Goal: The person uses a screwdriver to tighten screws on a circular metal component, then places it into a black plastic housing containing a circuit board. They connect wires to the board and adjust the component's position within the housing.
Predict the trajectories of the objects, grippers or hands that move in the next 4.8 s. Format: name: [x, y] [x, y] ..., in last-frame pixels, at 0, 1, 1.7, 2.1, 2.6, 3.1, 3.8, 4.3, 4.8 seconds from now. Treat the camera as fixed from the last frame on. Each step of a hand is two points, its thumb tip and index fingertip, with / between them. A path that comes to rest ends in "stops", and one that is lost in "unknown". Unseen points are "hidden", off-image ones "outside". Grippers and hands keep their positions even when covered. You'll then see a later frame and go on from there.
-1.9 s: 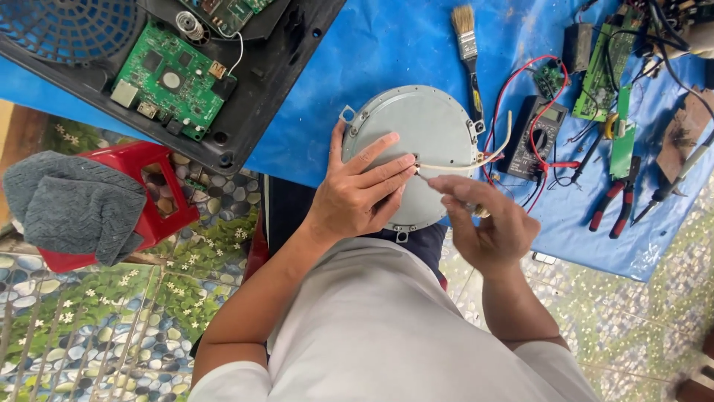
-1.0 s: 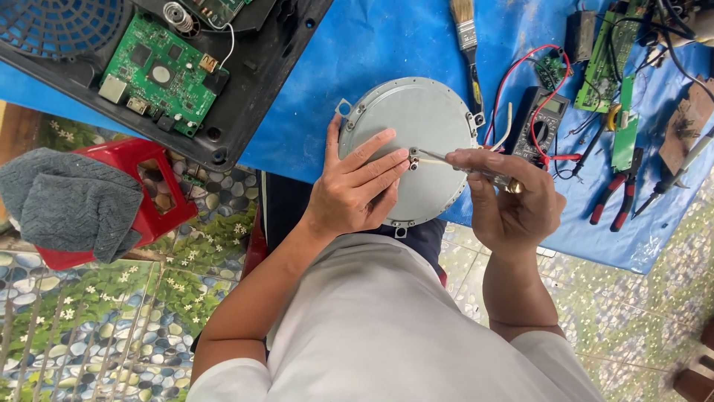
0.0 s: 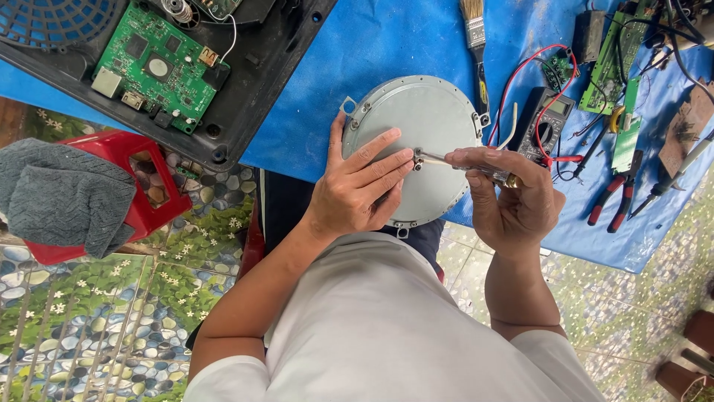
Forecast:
round metal heating element with wires: [413, 150] [413, 152] [412, 150] [413, 150] [413, 149] [416, 154] [414, 170] [417, 183] [416, 170]
clear-handled screwdriver: [469, 169] [475, 201] [460, 198] [459, 197] [457, 192] [450, 201] [536, 140] [511, 115] [522, 118]
left hand: [402, 179]/[418, 168] [404, 179]/[420, 169] [402, 178]/[419, 168] [401, 179]/[419, 169] [403, 178]/[418, 167] [403, 180]/[420, 167] [398, 190]/[410, 180] [354, 205]/[357, 175] [366, 196]/[344, 158]
right hand: [472, 174]/[488, 154] [475, 209]/[487, 202] [460, 208]/[467, 195] [461, 210]/[464, 192] [456, 198]/[467, 191] [440, 211]/[444, 204] [558, 154]/[574, 133] [501, 121]/[511, 94] [463, 158]/[489, 122]

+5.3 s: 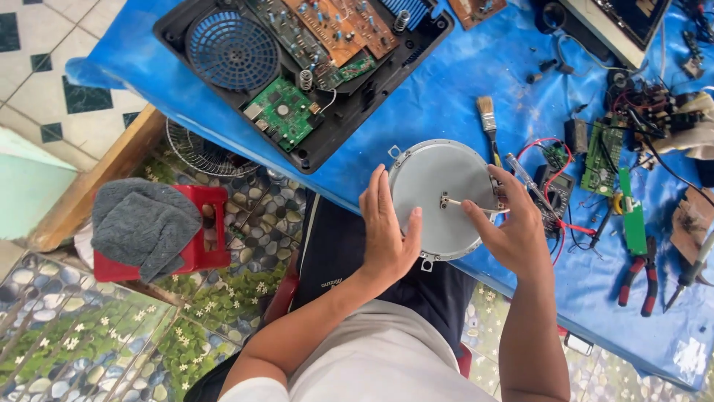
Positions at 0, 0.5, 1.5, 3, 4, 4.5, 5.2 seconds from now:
round metal heating element with wires: [442, 200] [454, 211] [405, 149] outside [316, 16] [322, 20] [326, 12]
left hand: [416, 210]/[387, 171] [381, 197]/[372, 166] [302, 160]/[340, 131] [153, 135]/[139, 76] [297, 96]/[309, 107] [318, 94]/[313, 103] [326, 87]/[318, 91]
right hand: [463, 207]/[487, 168] [462, 235]/[503, 201] [474, 231]/[472, 209] [423, 33]/[408, 22] [376, 36]/[355, 30] [378, 30]/[360, 23] [383, 41]/[368, 19]

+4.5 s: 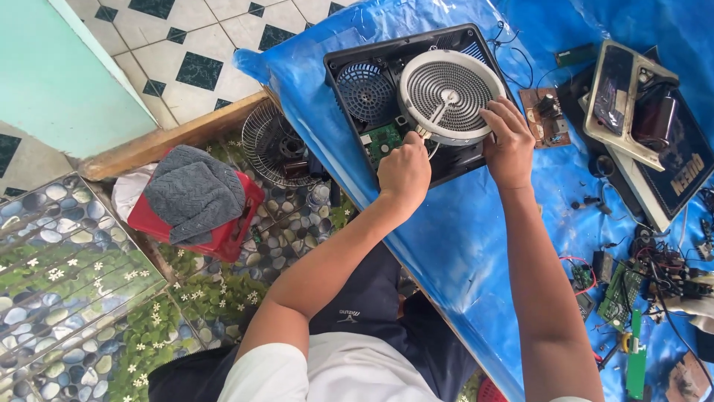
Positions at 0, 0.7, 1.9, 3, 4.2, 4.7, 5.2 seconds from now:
left hand: [422, 146]/[412, 151] [429, 143]/[419, 144] [443, 154]/[425, 148] [444, 153]/[423, 148] [415, 192]/[413, 185] [418, 191]/[414, 183] [347, 120]/[336, 110]
right hand: [487, 120]/[479, 110] [482, 129]/[481, 109] [488, 130]/[483, 108] [480, 151]/[484, 111] [434, 138]/[417, 118] [441, 120]/[449, 86] [520, 102]/[526, 92]

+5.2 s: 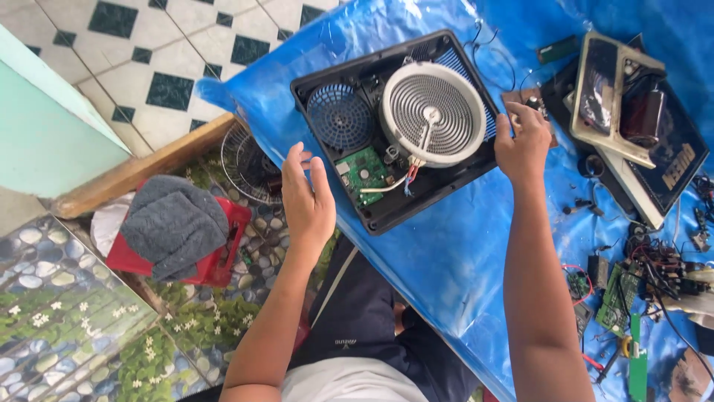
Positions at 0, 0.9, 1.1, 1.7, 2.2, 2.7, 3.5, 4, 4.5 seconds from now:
round metal heating element with wires: [433, 115] [450, 182] [457, 191] [449, 194] [458, 191] [458, 190] stops
black plastic housing with circuit boards: [399, 130] [416, 185] [422, 194] [426, 183] stops
left hand: [312, 161]/[301, 146] [332, 163]/[321, 155] [337, 163]/[328, 154] [401, 152]/[386, 147] [414, 157]/[399, 149] [421, 154]/[409, 155] [418, 158]/[402, 161] [420, 165]/[398, 167] [413, 162]/[395, 175]
right hand: [500, 114]/[506, 102] [519, 222]/[515, 211] [522, 239]/[521, 228] [492, 204]/[500, 206] [500, 204]/[501, 207] [498, 206]/[500, 211] [496, 197]/[497, 201] stops

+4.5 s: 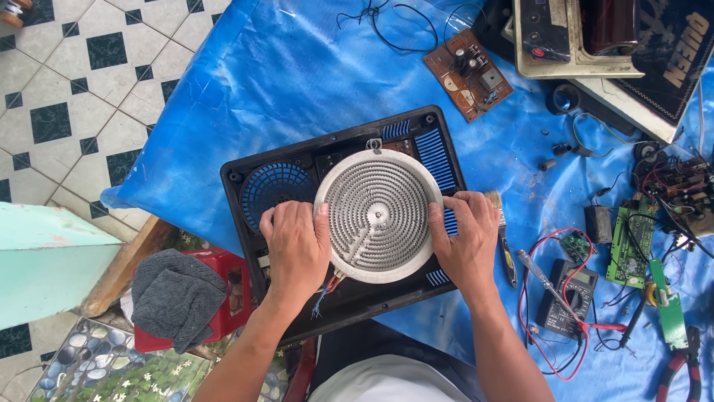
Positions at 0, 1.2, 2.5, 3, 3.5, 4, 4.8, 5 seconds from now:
left hand: [323, 209]/[317, 220] [319, 208]/[315, 223] [322, 209]/[318, 229] [326, 210]/[317, 229] [325, 210]/[319, 228] [250, 212]/[274, 223] [253, 213]/[219, 195] [252, 214]/[218, 196]
right hand: [434, 204]/[439, 203] [454, 204]/[443, 190] [447, 201]/[439, 187] [446, 201]/[440, 188] [448, 200]/[442, 185] [414, 224]/[413, 207] [342, 254]/[335, 207] [339, 255]/[334, 206]

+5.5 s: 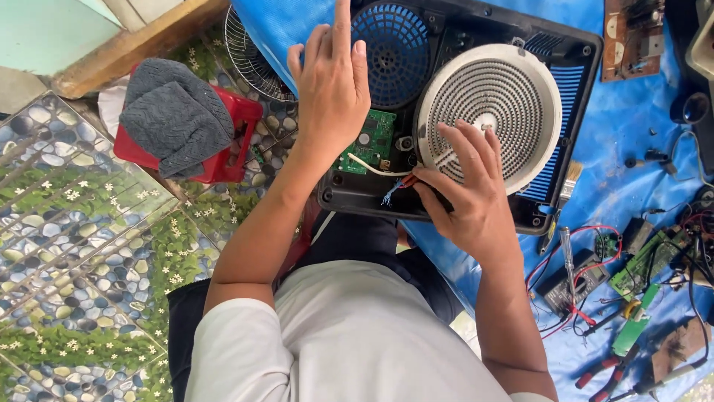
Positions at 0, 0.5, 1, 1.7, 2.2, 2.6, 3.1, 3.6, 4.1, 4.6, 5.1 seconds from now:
left hand: [359, 45]/outside [363, 46]/outside [363, 47]/[345, 2] [365, 48]/[349, 7] [367, 49]/[350, 9] [367, 49]/[349, 7] [367, 50]/[350, 9] [368, 49]/[349, 8] [364, 48]/[349, 9] stops
right hand: [416, 180]/[417, 171] [416, 175]/[413, 173] [395, 189]/[400, 177] [385, 176]/[388, 179] [395, 170]/[400, 184] [383, 173]/[395, 178] [378, 174]/[395, 181] [397, 176]/[397, 183] [379, 176]/[383, 168] [376, 176]/[379, 179] [366, 175]/[389, 180]

